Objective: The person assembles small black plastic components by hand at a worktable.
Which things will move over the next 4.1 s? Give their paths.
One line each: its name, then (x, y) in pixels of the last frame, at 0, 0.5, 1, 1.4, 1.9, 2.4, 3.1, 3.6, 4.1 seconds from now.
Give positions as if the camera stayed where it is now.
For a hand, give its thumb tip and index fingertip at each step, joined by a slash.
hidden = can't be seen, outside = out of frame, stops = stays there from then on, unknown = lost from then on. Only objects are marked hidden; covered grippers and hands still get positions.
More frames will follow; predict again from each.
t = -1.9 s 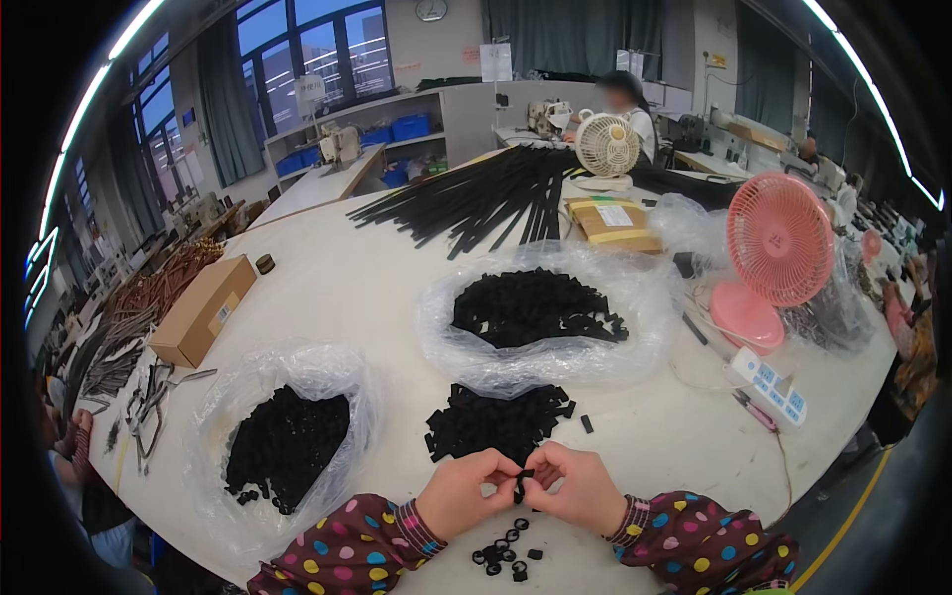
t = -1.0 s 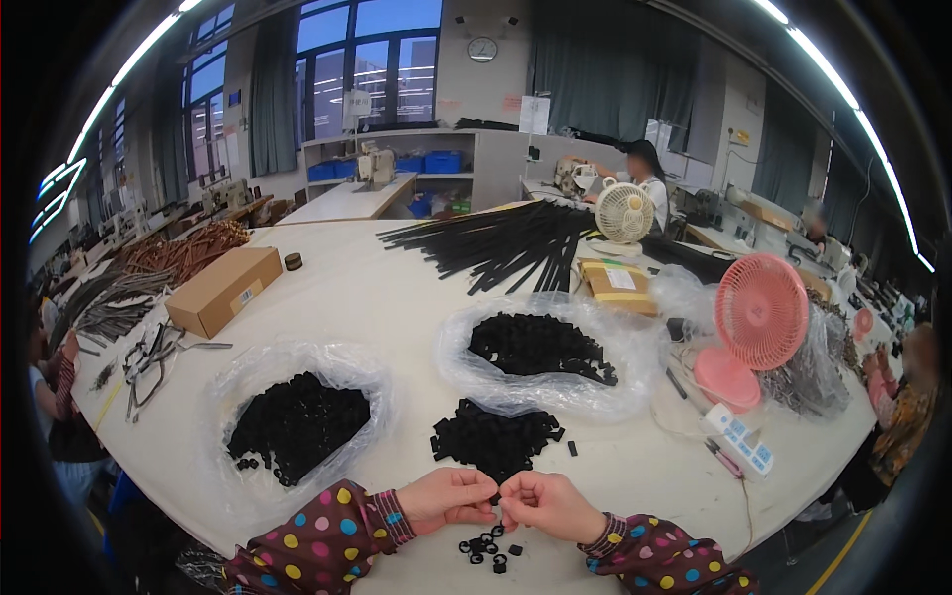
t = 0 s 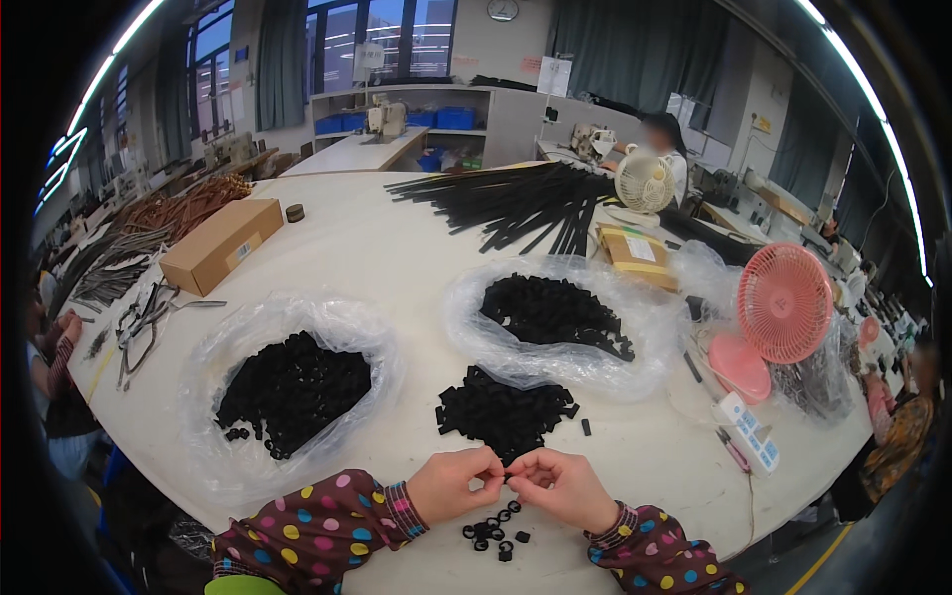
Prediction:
small black loop piece: (506, 475) (513, 487) (507, 491) (509, 474) (504, 500) (511, 530) stops
small black loop piece: hidden hidden hidden hidden (535, 494) (518, 469) (503, 480) (501, 477) (504, 508)
left hand: (498, 484)/(495, 473) (500, 493)/(502, 487) (498, 496)/(493, 487) (498, 480)/(493, 468) (487, 499)/(492, 488) (501, 487)/(518, 461) (491, 487)/(497, 470) (492, 481)/(493, 469) (501, 501)/(499, 500)
right hand: (510, 485)/(511, 472) (515, 493)/(514, 486) (507, 505)/(518, 493) (512, 483)/(516, 479) (544, 497)/(552, 485) (526, 489)/(532, 480) (508, 491)/(514, 478) (509, 490)/(510, 477) (511, 513)/(516, 508)

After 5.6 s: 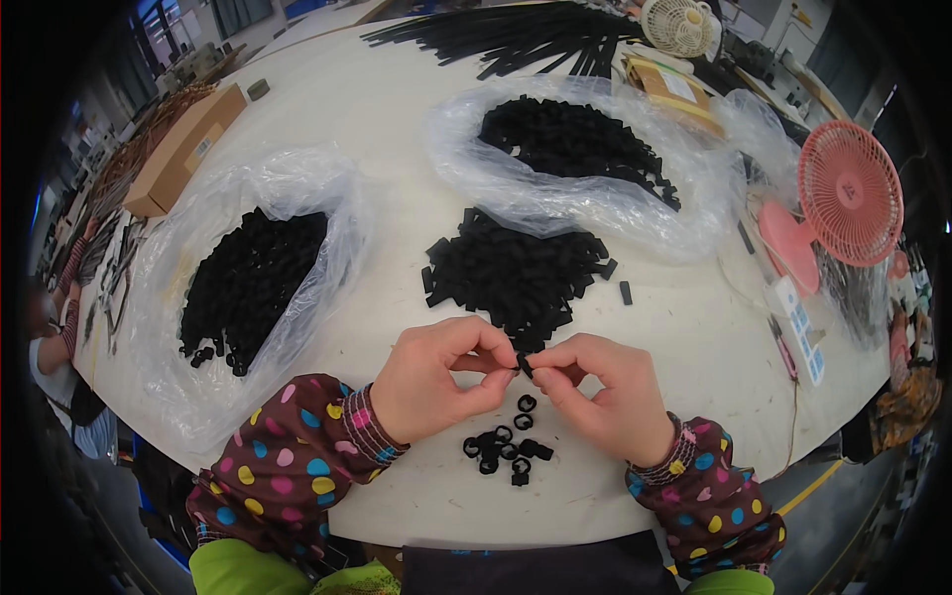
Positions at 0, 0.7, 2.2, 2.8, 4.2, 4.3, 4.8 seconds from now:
small black loop piece: (525, 366) (528, 391) (513, 412) stops
small black loop piece: hidden hidden (555, 352) (503, 362) (510, 355) (508, 358) (510, 371)
left hand: (506, 377)/(504, 360) (510, 394)/(514, 380) (512, 398)/(507, 389) (513, 381)/(516, 354) (503, 369)/(521, 350) (500, 370)/(519, 354) (495, 379)/(493, 368)
right hand: (548, 367)/(545, 355) (530, 400)/(539, 388) (562, 362)/(573, 352) (533, 363)/(532, 352) (529, 365)/(517, 369) (526, 368)/(514, 372) (526, 381)/(530, 367)

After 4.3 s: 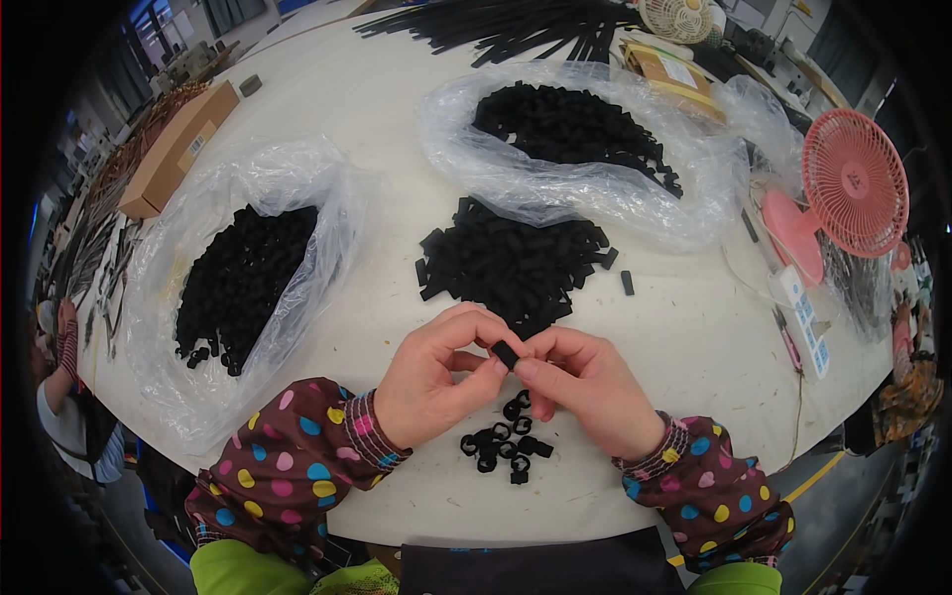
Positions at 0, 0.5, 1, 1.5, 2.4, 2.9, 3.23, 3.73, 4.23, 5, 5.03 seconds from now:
small black loop piece: (506, 354) (508, 367) (510, 375) (529, 390) (513, 371) (519, 375) (516, 392) (519, 360) (516, 383) (550, 362) (550, 364)
left hand: (497, 367)/(516, 350) (492, 376)/(489, 365) (491, 388)/(491, 377) (506, 364)/(521, 374) (507, 374)/(500, 358) (510, 384)/(506, 365) (502, 409)/(504, 382) (499, 377)/(505, 360) (500, 388)/(501, 373) (531, 389)/(528, 371) (530, 385)/(526, 366)
right hand: (524, 364)/(512, 368) (524, 377)/(528, 363) (522, 395)/(526, 383) (537, 401)/(544, 394) (520, 394)/(531, 381) (529, 377)/(546, 365) (524, 403)/(540, 386) (534, 370)/(548, 361) (529, 395)/(532, 377) (553, 383)/(559, 361) (553, 380)/(561, 362)

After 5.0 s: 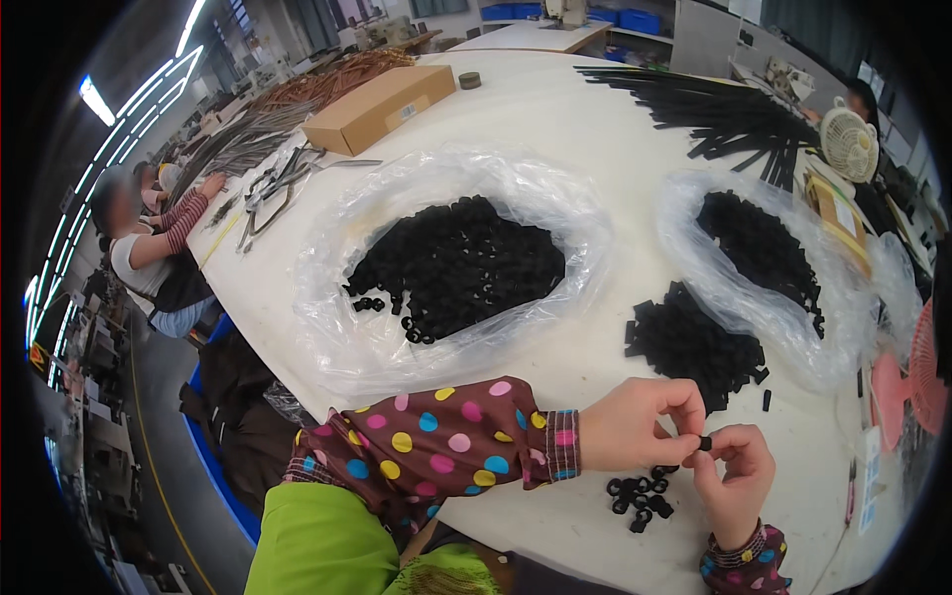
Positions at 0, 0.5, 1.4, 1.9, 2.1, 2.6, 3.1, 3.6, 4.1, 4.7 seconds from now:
small black loop piece: (705, 443) (680, 429) (672, 464) (672, 464) (672, 464) (672, 464) hidden hidden hidden hidden
small black loop piece: hidden hidden (685, 437) (675, 415) (679, 411) (670, 428) (674, 447) (675, 449) (676, 437) (670, 431)
left hand: (688, 454)/(691, 438) (675, 433)/(665, 423) (655, 440)/(650, 432) (659, 424)/(656, 408) (678, 421)/(677, 409) (651, 429)/(666, 423) (674, 439)/(675, 437) (673, 447)/(672, 439) (666, 450)/(669, 431) (661, 439)/(665, 431)
right hand: (699, 457)/(710, 444) (676, 448)/(687, 442) (681, 441)/(693, 435) (683, 434)/(695, 426) (689, 426)/(689, 425) (680, 438)/(673, 442) (694, 454)/(685, 456) (681, 460)/(692, 454) (690, 447)/(704, 444) (689, 450)/(700, 445)

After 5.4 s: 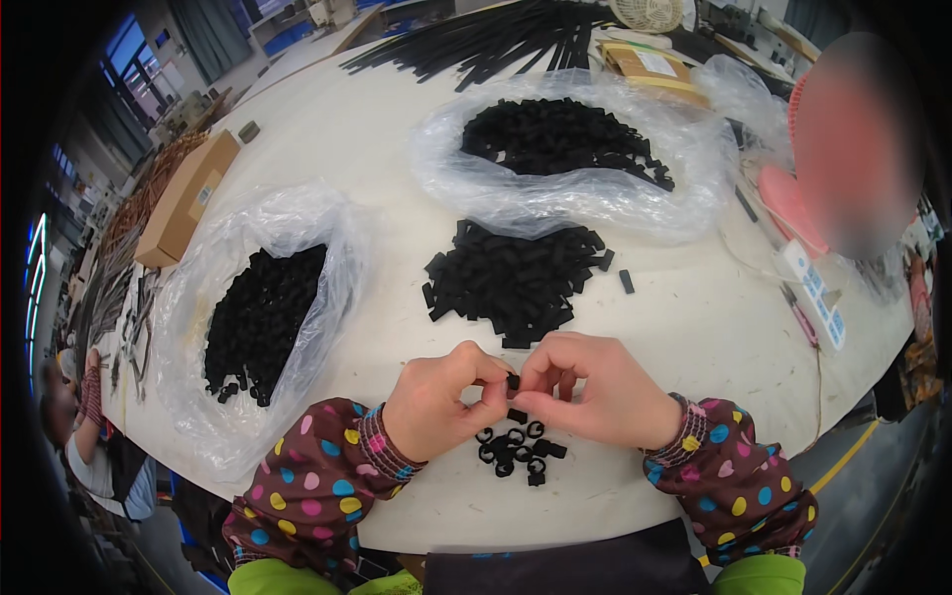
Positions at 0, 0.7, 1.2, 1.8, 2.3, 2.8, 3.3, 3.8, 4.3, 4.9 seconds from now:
small black loop piece: (513, 381) (525, 373) (520, 379) (529, 390) (536, 398) (536, 398) (536, 398) hidden hidden hidden
small black loop piece: hidden hidden hidden hidden (549, 345) (525, 345) (512, 368) (526, 393) (531, 389) (514, 386)
left hand: (501, 386)/(490, 376) (505, 378)/(503, 366) (512, 390)/(502, 378) (512, 375)/(510, 368) (522, 403)/(514, 395) (510, 365)/(516, 346) (498, 376)/(496, 368) (503, 370)/(517, 373) (525, 407)/(520, 393) (499, 392)/(497, 383)
right hand: (523, 406)/(532, 393) (532, 387)/(541, 374) (529, 397)/(538, 378) (529, 382)/(538, 378) (558, 361)/(574, 346) (528, 370)/(537, 362) (530, 380)/(531, 370) (538, 403)/(543, 396) (539, 397)/(547, 385) (530, 392)/(536, 377)

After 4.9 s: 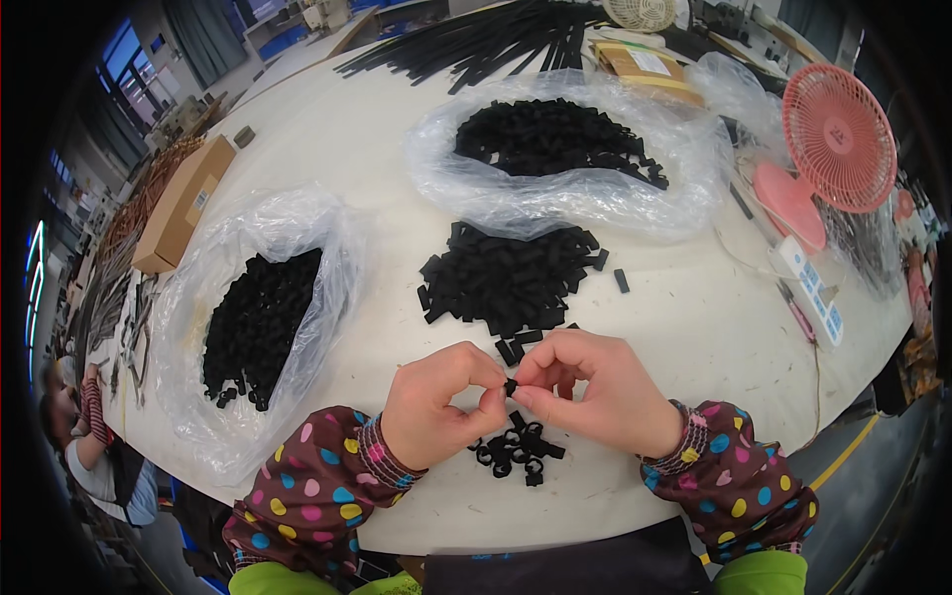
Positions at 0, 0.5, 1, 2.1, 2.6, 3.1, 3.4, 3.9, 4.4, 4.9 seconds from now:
small black loop piece: (510, 387) (518, 393) (512, 382) (533, 398) (533, 398) hidden hidden hidden hidden hidden
small black loop piece: hidden hidden hidden (569, 323) (525, 363) (505, 377) (514, 384) (529, 368) (527, 403) (522, 383)
left hand: (496, 393)/(492, 384) (494, 396)/(508, 387) (503, 388)/(489, 375) (511, 386)/(518, 345) (506, 375)/(509, 353) (486, 376)/(487, 363) (503, 382)/(501, 365) (516, 393)/(513, 378) (512, 415)/(510, 402) (503, 389)/(505, 375)
right hand: (526, 392)/(531, 378) (530, 407)/(529, 389) (522, 396)/(533, 385) (584, 335)/(591, 323) (536, 370)/(529, 356) (518, 388)/(514, 376) (527, 400)/(529, 397) (539, 374)/(552, 365) (544, 405)/(539, 395) (529, 394)/(540, 383)

